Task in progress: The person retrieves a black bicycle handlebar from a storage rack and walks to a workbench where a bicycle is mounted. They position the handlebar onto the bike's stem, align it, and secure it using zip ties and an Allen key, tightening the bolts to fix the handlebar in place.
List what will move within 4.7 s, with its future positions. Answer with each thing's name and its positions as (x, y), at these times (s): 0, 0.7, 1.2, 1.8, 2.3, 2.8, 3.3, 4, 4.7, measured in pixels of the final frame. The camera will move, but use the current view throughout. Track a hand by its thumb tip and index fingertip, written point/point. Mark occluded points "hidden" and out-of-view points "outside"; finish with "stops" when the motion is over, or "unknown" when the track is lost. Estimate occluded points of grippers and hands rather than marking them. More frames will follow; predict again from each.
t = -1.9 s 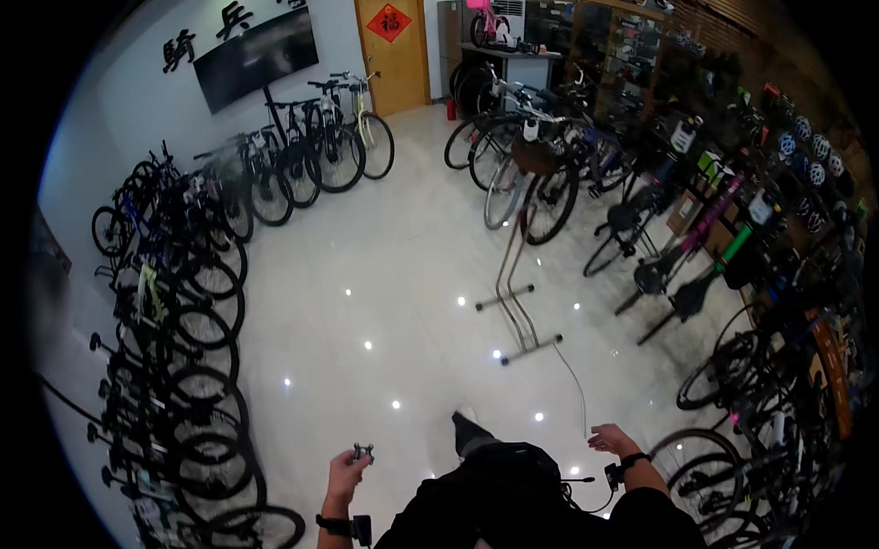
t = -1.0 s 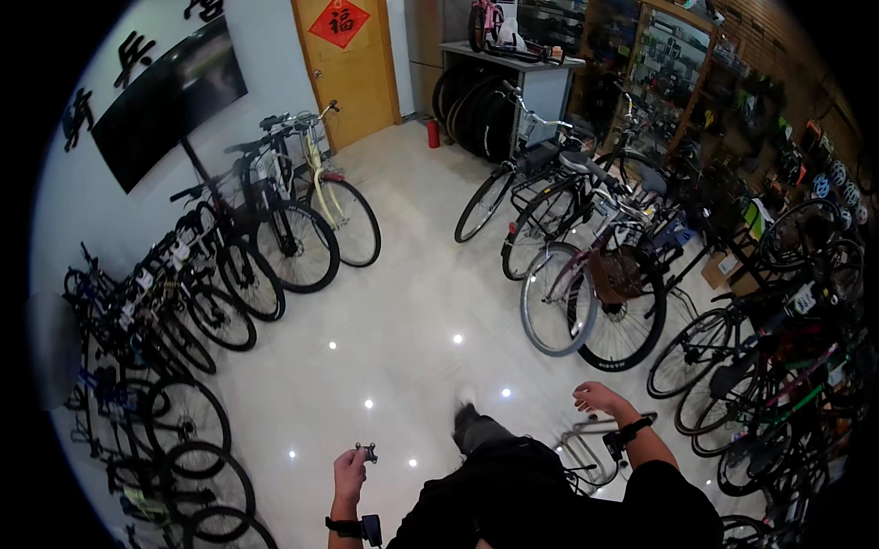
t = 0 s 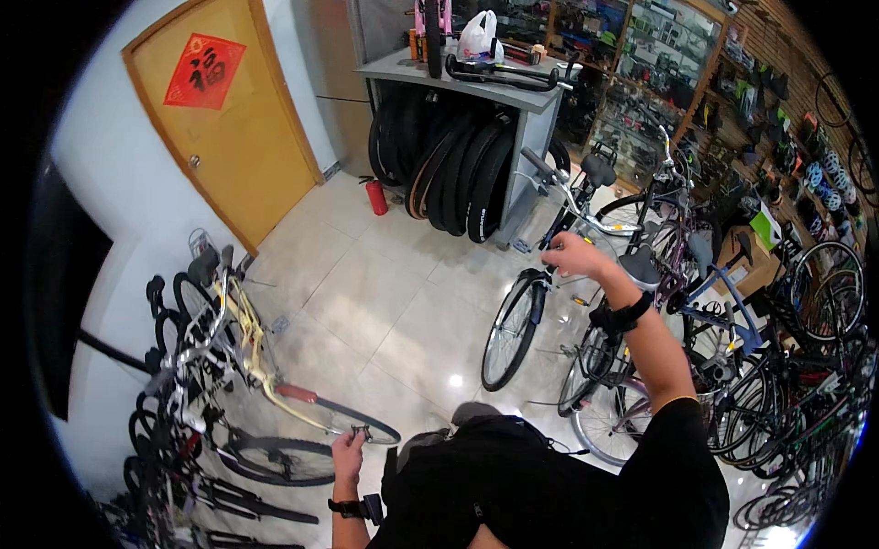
black drop handlebar: (501, 77) (501, 77) (507, 96) (522, 88) (540, 121) (588, 265) (620, 416) (658, 525) (668, 543)
small black stem faceplate with bolts: (361, 434) (341, 272) (345, 207) (375, 185) (404, 193) (441, 236) (484, 289) (509, 333) (488, 337)
left hand: (363, 433)/(364, 443) (338, 270)/(342, 273) (346, 205)/(343, 211) (375, 185)/(372, 188) (408, 193)/(403, 196) (442, 236)/(435, 235) (483, 290)/(477, 288) (512, 335)/(505, 332) (494, 339)/(485, 336)
right hand: (543, 255)/(554, 253) (483, 103)/(495, 107) (518, 99)/(517, 94) (535, 100)/(533, 91) (552, 157)/(564, 139) (593, 288)/(594, 296) (610, 428)/(627, 441) (635, 507)/(655, 521) (641, 527)/(660, 532)

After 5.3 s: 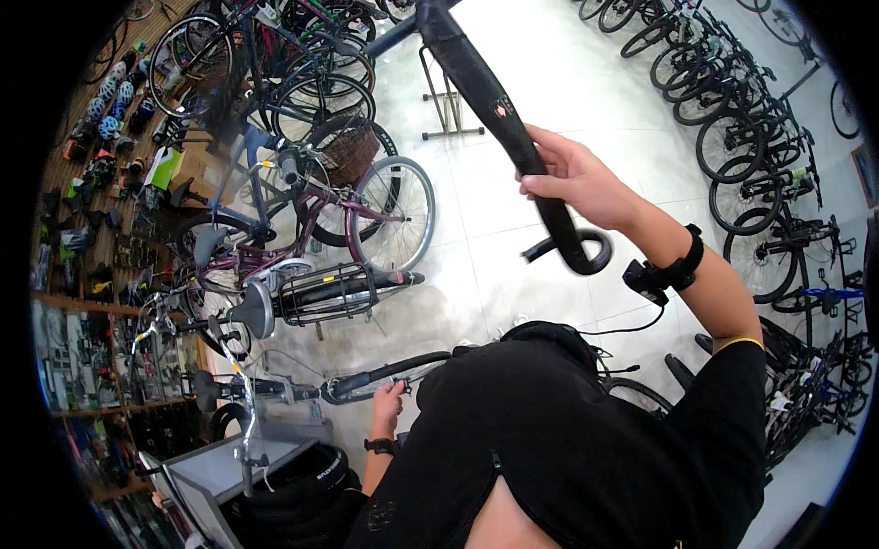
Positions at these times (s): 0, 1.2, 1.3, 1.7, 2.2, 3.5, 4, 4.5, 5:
black drop handlebar: (519, 144) (653, 159) (652, 151) (611, 87) (580, 23) outside outside outside outside
small black stem faceplate with bolts: (402, 387) (434, 336) (436, 333) (451, 281) (449, 183) (480, 56) (478, 41) (468, 10) outside
left hand: (401, 380)/(404, 388) (440, 335)/(439, 344) (444, 331)/(442, 340) (456, 280)/(453, 287) (450, 180)/(449, 187) (481, 54)/(480, 59) (479, 39)/(479, 43) (489, 15)/(488, 20) outside
right hand: (527, 185)/(508, 134) (662, 176)/(665, 153) (661, 167)/(666, 145) (626, 102)/(628, 85) (603, 37)/(599, 26) outside outside outside outside

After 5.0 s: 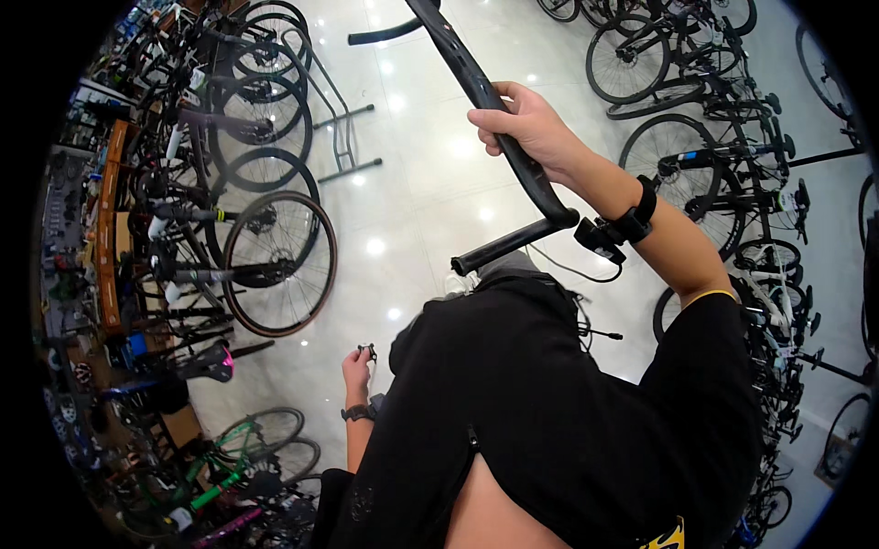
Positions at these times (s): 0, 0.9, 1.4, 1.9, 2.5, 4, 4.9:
black drop handlebar: (486, 100) outside outside outside outside outside outside
small black stem faceplate with bolts: (367, 353) (370, 174) (352, 96) hidden hidden outside outside
left hand: (368, 348)/(372, 355) (373, 169)/(376, 177) (349, 94)/(349, 100) (345, 52)/(343, 58) (331, 16)/(331, 20) outside outside
right hand: (474, 115)/(477, 102) outside outside outside outside outside outside

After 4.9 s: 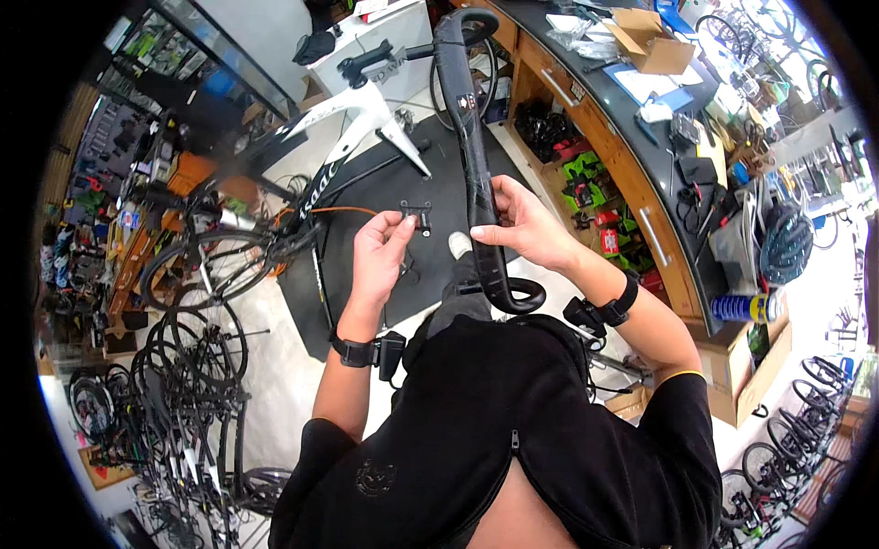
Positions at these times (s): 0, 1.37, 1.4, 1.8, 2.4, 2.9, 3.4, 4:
black drop handlebar: (472, 144) (452, 30) (450, 30) (457, 31) (449, 36) (439, 45) (428, 49) (418, 60)
small black stem faceplate with bolts: (416, 217) hidden hidden (481, 40) (478, 45) (463, 22) (429, 51) (421, 61)
left hand: (409, 217)/(414, 221) (458, 36)/(468, 45) (458, 37)/(468, 45) (465, 33)/(475, 41) (459, 36)/(468, 47) (454, 52)/(457, 55) (437, 56)/(445, 61) (426, 65)/(437, 78)
right hand: (473, 231)/(472, 193) (465, 52)/(469, 49) (469, 52)/(474, 51) (492, 42)/(469, 33) (494, 47)/(472, 38) (474, 27)/(461, 16) (445, 60)/(437, 47) (431, 68)/(428, 55)

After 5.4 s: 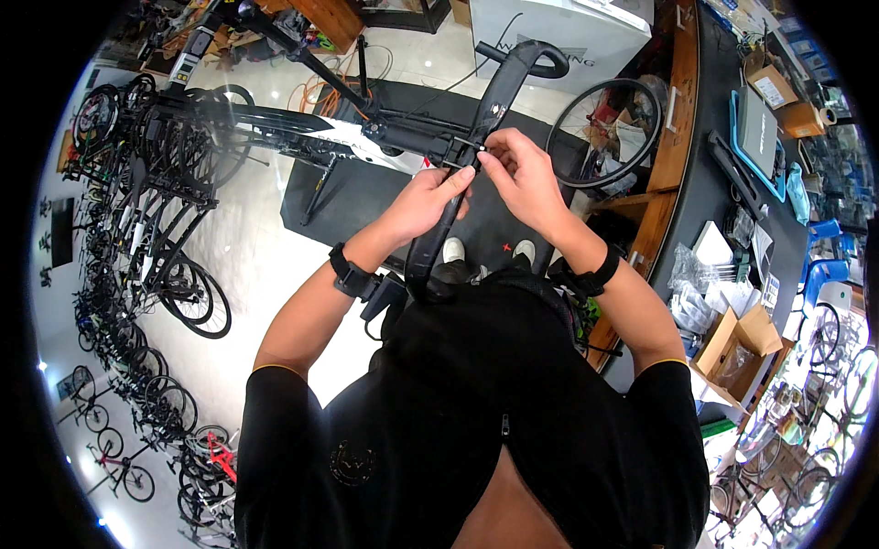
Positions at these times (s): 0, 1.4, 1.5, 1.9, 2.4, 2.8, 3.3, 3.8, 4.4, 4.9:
right hand: (484, 157)/(492, 149) (483, 153)/(487, 144) (483, 153)/(488, 144) (482, 151)/(488, 142) (481, 150)/(489, 145) (481, 149)/(489, 142) (480, 141)/(489, 137) (479, 144)/(485, 135) (476, 142)/(489, 139) (474, 173)/(481, 159)

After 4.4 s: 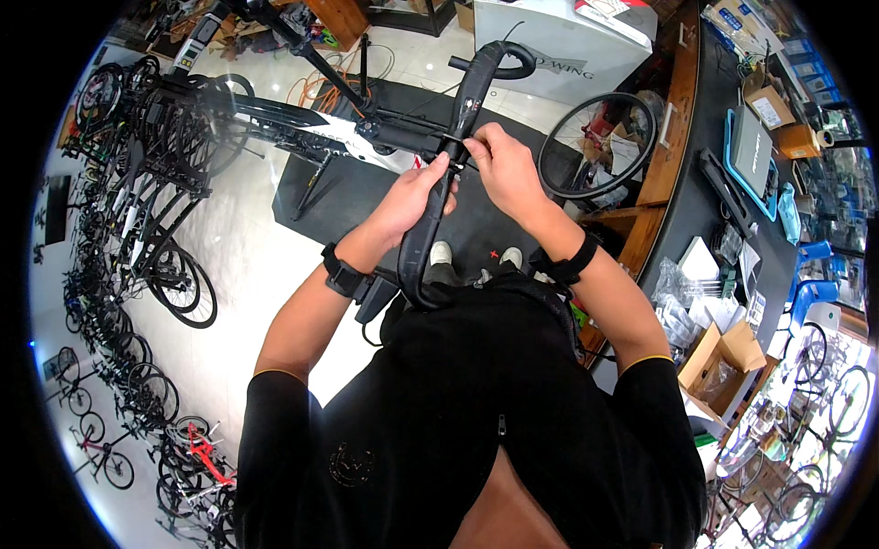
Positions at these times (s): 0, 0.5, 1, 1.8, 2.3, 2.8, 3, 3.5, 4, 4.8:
left hand: (445, 153)/(455, 191) (444, 153)/(456, 189) (447, 161)/(454, 192) (446, 158)/(455, 188) (446, 160)/(453, 188) (447, 159)/(453, 188) (447, 160)/(452, 188) (450, 162)/(452, 189) (452, 164)/(451, 190) (456, 180)/(449, 190)
right hand: (467, 146)/(480, 144) (463, 177)/(471, 163) (466, 172)/(470, 164) (461, 173)/(473, 168) (462, 171)/(472, 166) (461, 171)/(472, 167) (462, 170)/(474, 167) (463, 169)/(472, 168) (472, 148)/(483, 143) (469, 143)/(478, 144)

